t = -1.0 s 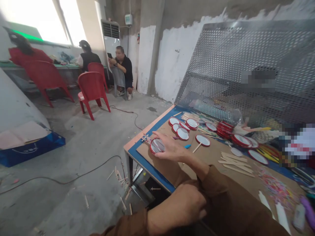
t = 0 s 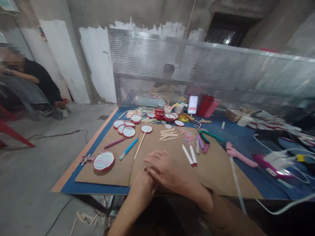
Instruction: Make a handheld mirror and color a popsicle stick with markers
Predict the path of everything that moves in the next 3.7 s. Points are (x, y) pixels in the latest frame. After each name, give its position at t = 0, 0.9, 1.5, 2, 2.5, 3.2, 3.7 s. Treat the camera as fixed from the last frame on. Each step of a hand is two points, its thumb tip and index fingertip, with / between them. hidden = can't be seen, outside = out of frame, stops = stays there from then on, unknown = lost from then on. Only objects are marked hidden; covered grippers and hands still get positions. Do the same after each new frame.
red-rimmed white jar lid: (147, 129) (147, 129) (147, 129) (149, 128) (158, 154) (162, 159) (163, 158)
left hand: (158, 176)/(161, 176) (154, 157)/(156, 167) (150, 157)/(153, 159) (150, 157)/(147, 147) (160, 158)/(153, 153) (162, 160)/(155, 157) (161, 159)/(159, 160)
right hand: (149, 168)/(143, 163) (190, 147)/(192, 145) (154, 138)/(152, 140) (150, 132)/(150, 130) (159, 168)/(159, 170) (237, 156)/(242, 156) (214, 134)/(213, 134)

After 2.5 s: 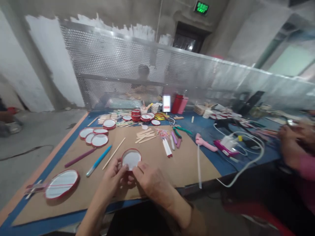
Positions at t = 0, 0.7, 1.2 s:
red-rimmed white jar lid: (131, 159) (137, 164) (139, 162)
left hand: (133, 163)/(128, 159) (135, 165)/(131, 162) (137, 164)/(134, 166)
right hand: (134, 175)/(134, 177) (203, 145)/(206, 144) (184, 129)/(183, 130)

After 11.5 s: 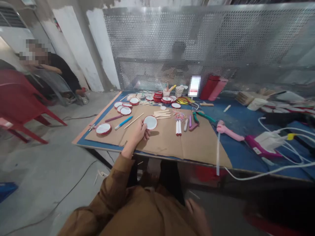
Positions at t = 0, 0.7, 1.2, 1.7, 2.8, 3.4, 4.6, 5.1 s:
red-rimmed white jar lid: (150, 123) (151, 126) (158, 131) (163, 131) (159, 133) (160, 135) (159, 139) (161, 146)
left hand: (147, 125)/(147, 125) (149, 125)/(147, 129) (153, 129)/(154, 133) (157, 130)/(158, 134) (155, 129)/(157, 131) (155, 130)/(158, 129) (158, 132)/(156, 132) (160, 138)/(163, 136)

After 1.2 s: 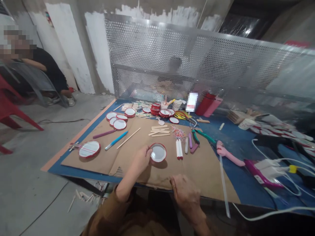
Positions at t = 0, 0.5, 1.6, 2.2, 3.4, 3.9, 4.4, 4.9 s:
red-rimmed white jar lid: (158, 153) (164, 153) (159, 155) (160, 158) (160, 164) (162, 174) (157, 172) (158, 166)
left hand: (152, 150)/(153, 154) (157, 151)/(158, 157) (155, 150)/(156, 151) (155, 152)/(158, 149) (159, 155)/(156, 154) (160, 163)/(164, 158) (158, 161)/(162, 161) (155, 154)/(155, 158)
right hand: (172, 178)/(173, 186) (170, 162)/(172, 146) (164, 164)/(170, 156) (181, 136)/(178, 138) (161, 144)/(160, 146) (160, 153)/(160, 156) (159, 155)/(160, 158) (166, 153)/(165, 155)

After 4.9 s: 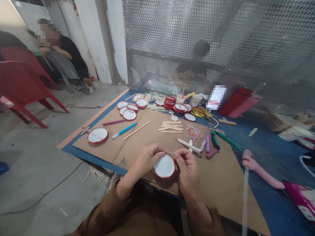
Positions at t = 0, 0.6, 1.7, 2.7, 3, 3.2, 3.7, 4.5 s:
red-rimmed white jar lid: (164, 166) (162, 151) (160, 147) (159, 163) (159, 165) (159, 164) (159, 164) (157, 160)
thin rubber band: (170, 153) (159, 157) (159, 155) (164, 148) (162, 151) (162, 151) (167, 148) (156, 161)
left hand: (163, 152)/(162, 156) (158, 144)/(157, 143) (155, 146)/(157, 139) (162, 149)/(162, 146) (162, 151)/(165, 152) (161, 150)/(163, 154) (161, 148)/(160, 153) (155, 146)/(154, 149)
right hand: (176, 153)/(175, 155) (163, 162)/(160, 164) (163, 160)/(161, 161) (164, 144)/(163, 147) (162, 149)/(162, 153) (162, 150)/(163, 154) (175, 145)/(175, 149) (157, 177)/(153, 177)

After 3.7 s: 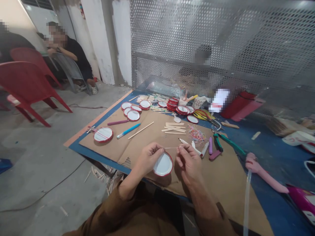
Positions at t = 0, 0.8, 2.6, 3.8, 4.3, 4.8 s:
red-rimmed white jar lid: (163, 164) (161, 160) (165, 168) (178, 158) stops
thin rubber band: (170, 148) (159, 161) (164, 157) hidden hidden hidden
left hand: (165, 148)/(163, 153) (158, 146)/(158, 150) (164, 151)/(166, 147) (170, 162)/(173, 149) (170, 164)/(173, 151) (171, 163)/(171, 148)
right hand: (179, 145)/(179, 149) (160, 177)/(157, 177) (167, 152)/(165, 154) unknown

